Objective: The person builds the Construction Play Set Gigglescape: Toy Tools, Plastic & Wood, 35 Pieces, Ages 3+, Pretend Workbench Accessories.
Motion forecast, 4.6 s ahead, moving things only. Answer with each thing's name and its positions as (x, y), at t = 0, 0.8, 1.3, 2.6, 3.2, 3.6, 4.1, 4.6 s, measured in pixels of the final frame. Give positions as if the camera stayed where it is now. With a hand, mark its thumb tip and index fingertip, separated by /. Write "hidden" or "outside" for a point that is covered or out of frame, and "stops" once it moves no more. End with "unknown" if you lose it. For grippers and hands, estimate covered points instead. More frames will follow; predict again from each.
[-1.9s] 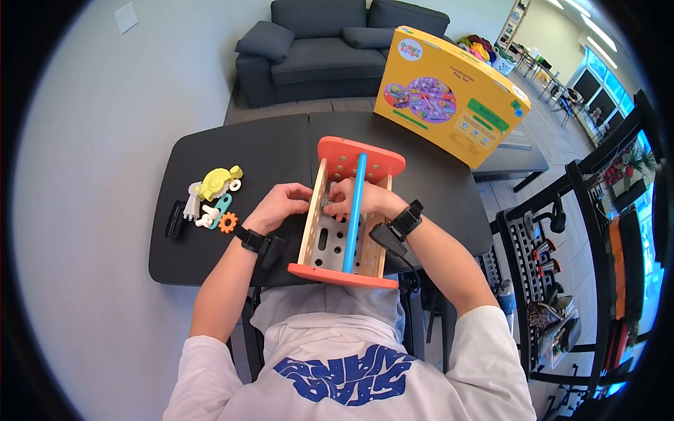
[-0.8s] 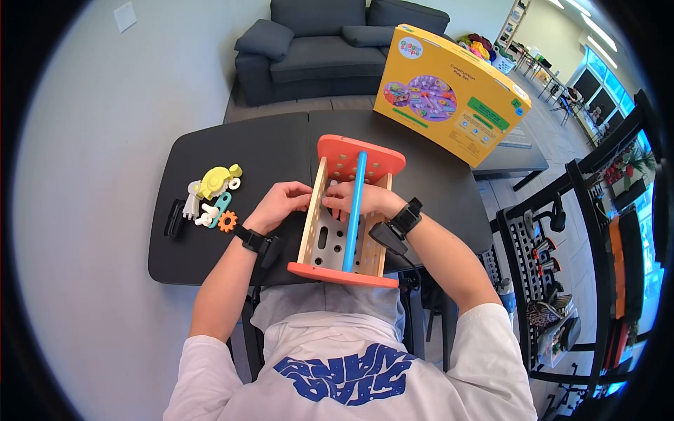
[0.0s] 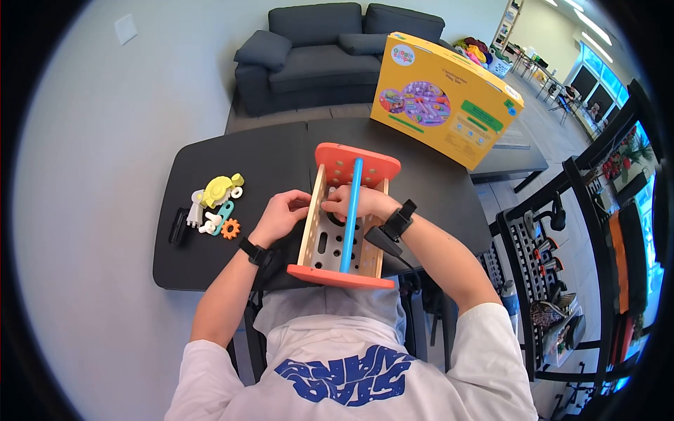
wooden toy workbench: (343, 220) (343, 209) (336, 195) (340, 181) (338, 178) (336, 176) (338, 171) (331, 168)
gray toy bolt: hidden (330, 192) (340, 177) (349, 154) (349, 137) (358, 164) (358, 192) (346, 191)
left hand: (310, 206)/(313, 200) (289, 249)/(290, 219) (271, 194)/(268, 195) (265, 159)/(278, 159) (262, 160)/(272, 151) (262, 159)/(267, 149) (267, 172)/(276, 169) (225, 201)/(223, 195)
right hand: (322, 202)/(331, 211) (390, 165)/(391, 148) (402, 154)/(386, 167) (414, 156)/(393, 158) (414, 160)/(397, 151) (405, 176)/(404, 146) (393, 203)/(398, 154) (383, 174)/(385, 158)

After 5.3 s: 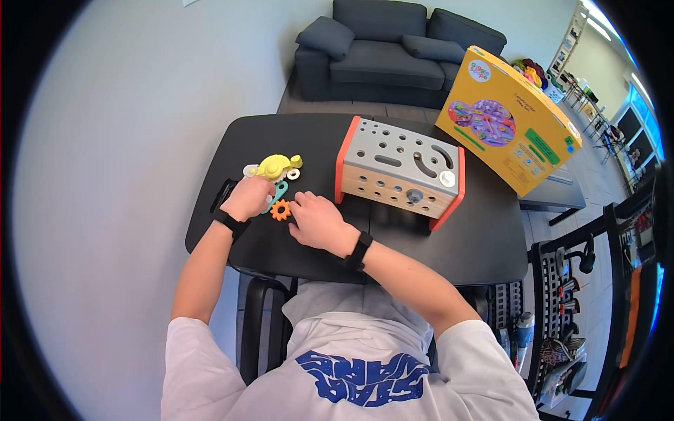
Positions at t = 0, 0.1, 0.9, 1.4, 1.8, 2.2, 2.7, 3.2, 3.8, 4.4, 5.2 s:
wooden toy workbench: (399, 168) (399, 168) (399, 168) (399, 168) (399, 168) (399, 168) (399, 168) (399, 172) (399, 170) (398, 187) (397, 198)
orange gear: (280, 210) (279, 210) (288, 199) (312, 197) (363, 201) (381, 201) (381, 195) (386, 195) (382, 190) (386, 213) (382, 228)
white toy bolt: hidden hidden (281, 189) (320, 197) (364, 200) (379, 198) (380, 189) (380, 193) (380, 198) (387, 221) (388, 237)
yellow toy circular saw: (273, 167) (273, 167) (273, 167) (273, 167) (273, 167) (273, 167) (273, 167) (273, 167) (273, 167) (271, 160) (337, 126)
left hand: (260, 200)/(268, 192) (262, 201)/(270, 193) (279, 190)/(280, 177) (311, 197)/(307, 173) (361, 209)/(360, 191) (373, 206)/(376, 183) (389, 209)/(399, 160) (388, 205)/(403, 166) (280, 147)/(277, 138) (250, 163)/(253, 151) (332, 134)/(327, 106)
right hand: (293, 224)/(294, 209) (288, 224)/(292, 207) (284, 210)/(297, 192) (311, 210)/(323, 192) (355, 213)/(368, 189) (374, 208)/(381, 192) (382, 203)/(384, 188) (383, 210)/(386, 189) (400, 192)/(401, 170) (408, 210)/(403, 186) (395, 222)/(398, 204)

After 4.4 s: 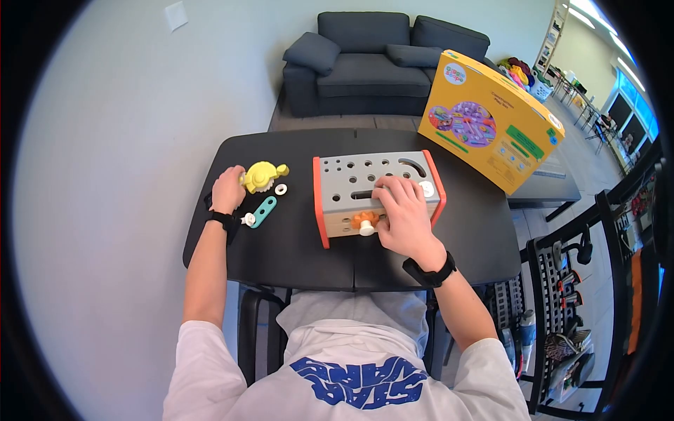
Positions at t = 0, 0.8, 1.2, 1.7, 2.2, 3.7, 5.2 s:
wooden toy workbench: (377, 195) (376, 205) (377, 207) (378, 205) (383, 202) (385, 199) (375, 211)
orange gear: (364, 220) (363, 234) (362, 235) (364, 234) (382, 228) (384, 223) (356, 184)
white toy bolt: (365, 227) (368, 242) (367, 243) (369, 242) (387, 236) (391, 228) (357, 175)
white toy bolt: (247, 219) (247, 219) (247, 219) (249, 218) (250, 218) (319, 194) (322, 221)
yellow toy circular saw: (259, 177) (309, 142) (329, 167) (332, 172) (352, 171) (354, 157) (323, 156)
left hand: (240, 181)/(242, 169) (307, 149)/(301, 124) (328, 164)/(323, 134) (305, 173)/(307, 150) (253, 224)/(253, 206) (320, 198)/(317, 187) (285, 194)/(283, 180)
right hand: (387, 216)/(379, 194) (374, 229)/(375, 211) (374, 229)/(375, 211) (377, 227)/(380, 209) (392, 222)/(394, 202) (400, 224)/(378, 211) (359, 200)/(344, 163)

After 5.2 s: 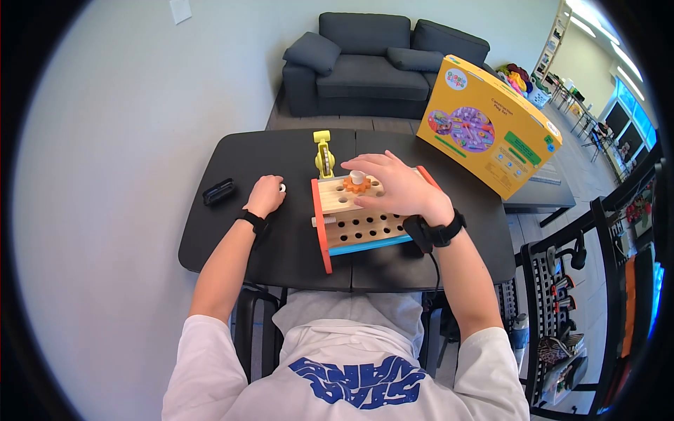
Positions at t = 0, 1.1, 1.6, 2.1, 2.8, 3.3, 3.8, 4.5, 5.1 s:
white toy nut: (282, 187) (340, 207) (350, 230) (340, 220) (334, 218) (334, 218) (332, 217) stops
left hand: (284, 194)/(281, 179) (337, 219)/(343, 190) (300, 188)/(302, 188) (313, 212)/(313, 212) (312, 206)/(317, 217) (312, 214)/(314, 215) (310, 213)/(308, 208) (312, 217)/(313, 215) (309, 208)/(312, 209)
right hand: (360, 201)/(346, 164) (343, 209)/(337, 197) (353, 236)/(352, 225) (343, 221)/(340, 212) (343, 216)/(334, 206) (339, 218)/(332, 208) (341, 218)/(335, 212) (337, 219)/(331, 208) (335, 219)/(330, 211)

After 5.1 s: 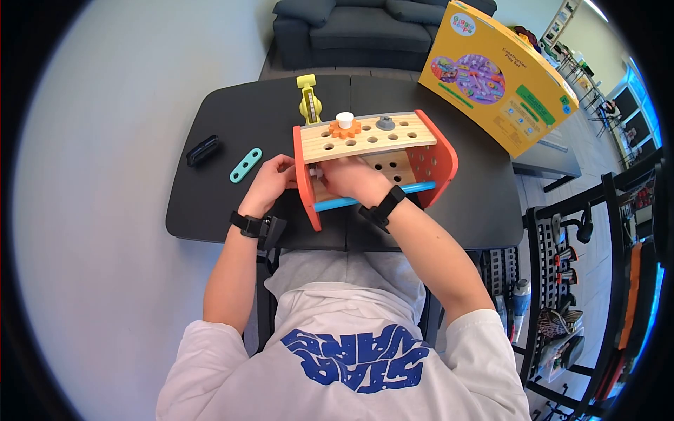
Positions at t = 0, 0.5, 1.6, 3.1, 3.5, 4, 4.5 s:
left hand: (298, 160)/(301, 160) (300, 168)/(302, 164) (297, 168)/(300, 164) (299, 168)/(305, 168) (296, 168)/(302, 166) (286, 142)/(296, 146) (290, 133)/(303, 138)
right hand: (326, 170)/(321, 162) (325, 168)/(321, 158) (324, 171)/(320, 161) (322, 169)/(318, 161) (317, 180)/(316, 165) (450, 116)/(442, 118) (437, 120)/(417, 128)

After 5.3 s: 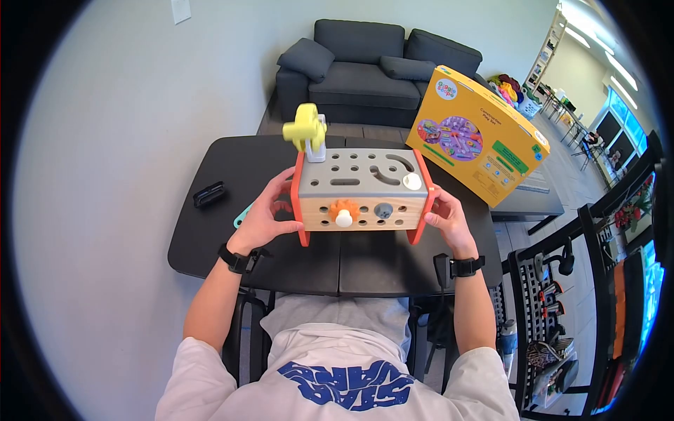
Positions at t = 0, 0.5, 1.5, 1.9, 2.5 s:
yellow toy circular saw: (307, 128) (313, 154) stops
teal three-hole strip: (242, 217) (252, 208) (277, 189) (312, 195) (319, 196)
gray toy bolt: (383, 210) (377, 224) stops
left hand: (304, 223)/(294, 166) (288, 215)/(292, 175) (266, 200)/(271, 180) (293, 201)/(308, 178) (238, 182)/(236, 166)
right hand: (424, 211)/(423, 195) (411, 226)/(412, 209) stops

